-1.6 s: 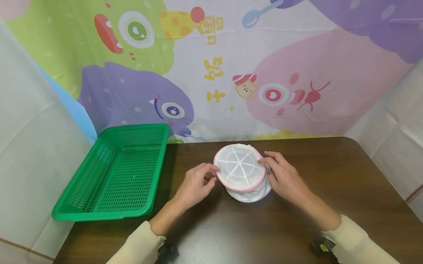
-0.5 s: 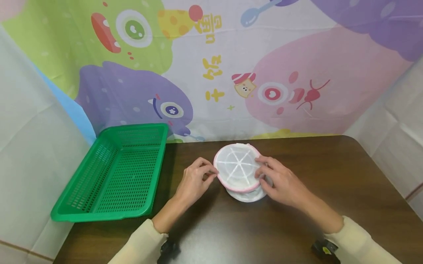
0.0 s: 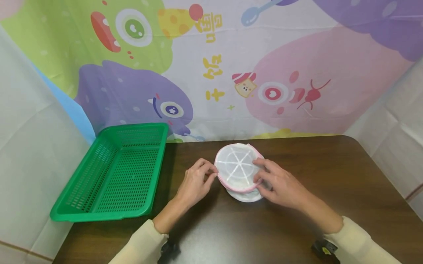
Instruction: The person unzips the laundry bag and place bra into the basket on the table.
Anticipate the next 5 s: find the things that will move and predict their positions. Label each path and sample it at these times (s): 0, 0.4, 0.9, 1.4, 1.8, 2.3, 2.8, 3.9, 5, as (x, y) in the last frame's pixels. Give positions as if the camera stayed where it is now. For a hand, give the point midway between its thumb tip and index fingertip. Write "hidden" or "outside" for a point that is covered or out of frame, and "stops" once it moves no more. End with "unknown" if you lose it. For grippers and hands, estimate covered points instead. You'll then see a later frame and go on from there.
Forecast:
left hand: (214, 172) (213, 170) (213, 171) (214, 170) (216, 171) (218, 174) (220, 169) (225, 182) (223, 185)
right hand: (253, 182) (252, 185) (253, 184) (252, 185) (255, 184) (254, 184) (255, 181) (239, 178) (241, 173)

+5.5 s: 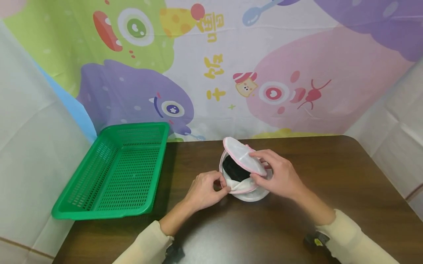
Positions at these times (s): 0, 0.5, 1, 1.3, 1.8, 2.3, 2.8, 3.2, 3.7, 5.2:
left hand: (223, 185) (223, 186) (223, 186) (223, 186) (222, 185) (222, 184) (222, 184) (222, 183) (219, 167) (218, 165)
right hand: (247, 164) (259, 149) (267, 140) (275, 132) (280, 128) (278, 135) (277, 138) (280, 135) (269, 149) (257, 159)

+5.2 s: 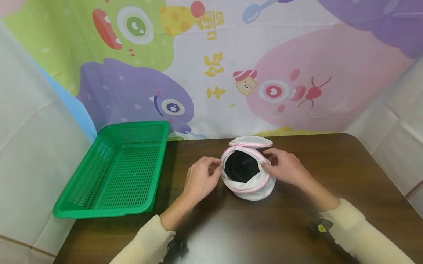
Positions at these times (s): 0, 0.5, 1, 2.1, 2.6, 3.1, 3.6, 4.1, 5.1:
left hand: (218, 164) (227, 158) (231, 162) (228, 166) (234, 165) (229, 166) stops
right hand: (258, 157) (257, 163) (255, 163) (267, 162) (261, 165) (262, 166) (263, 166) (263, 166) (259, 161)

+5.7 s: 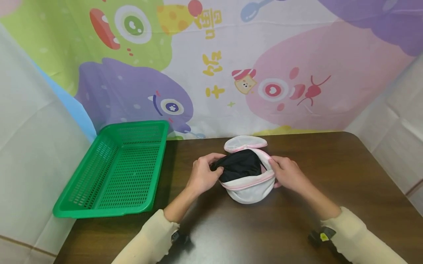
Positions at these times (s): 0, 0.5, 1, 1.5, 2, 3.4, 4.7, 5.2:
black folded bra: (238, 165) (234, 163) (237, 166) (237, 165) (234, 164) (225, 157) (211, 152) (202, 148)
left hand: (222, 161) (217, 158) (223, 161) (221, 160) (218, 159) (208, 150) (195, 143) (187, 139)

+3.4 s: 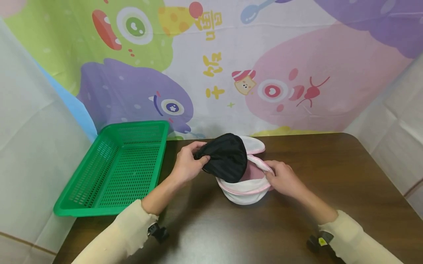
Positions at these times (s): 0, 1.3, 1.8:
black folded bra: (225, 157) (211, 152) (202, 148)
left hand: (208, 150) (195, 143) (187, 139)

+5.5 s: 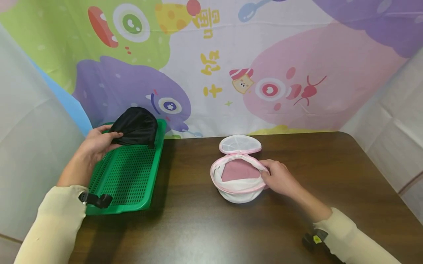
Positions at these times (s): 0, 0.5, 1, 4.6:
black folded bra: (135, 127) (134, 130) (135, 134) (127, 151)
left hand: (121, 128) (119, 132) (121, 136) (117, 143)

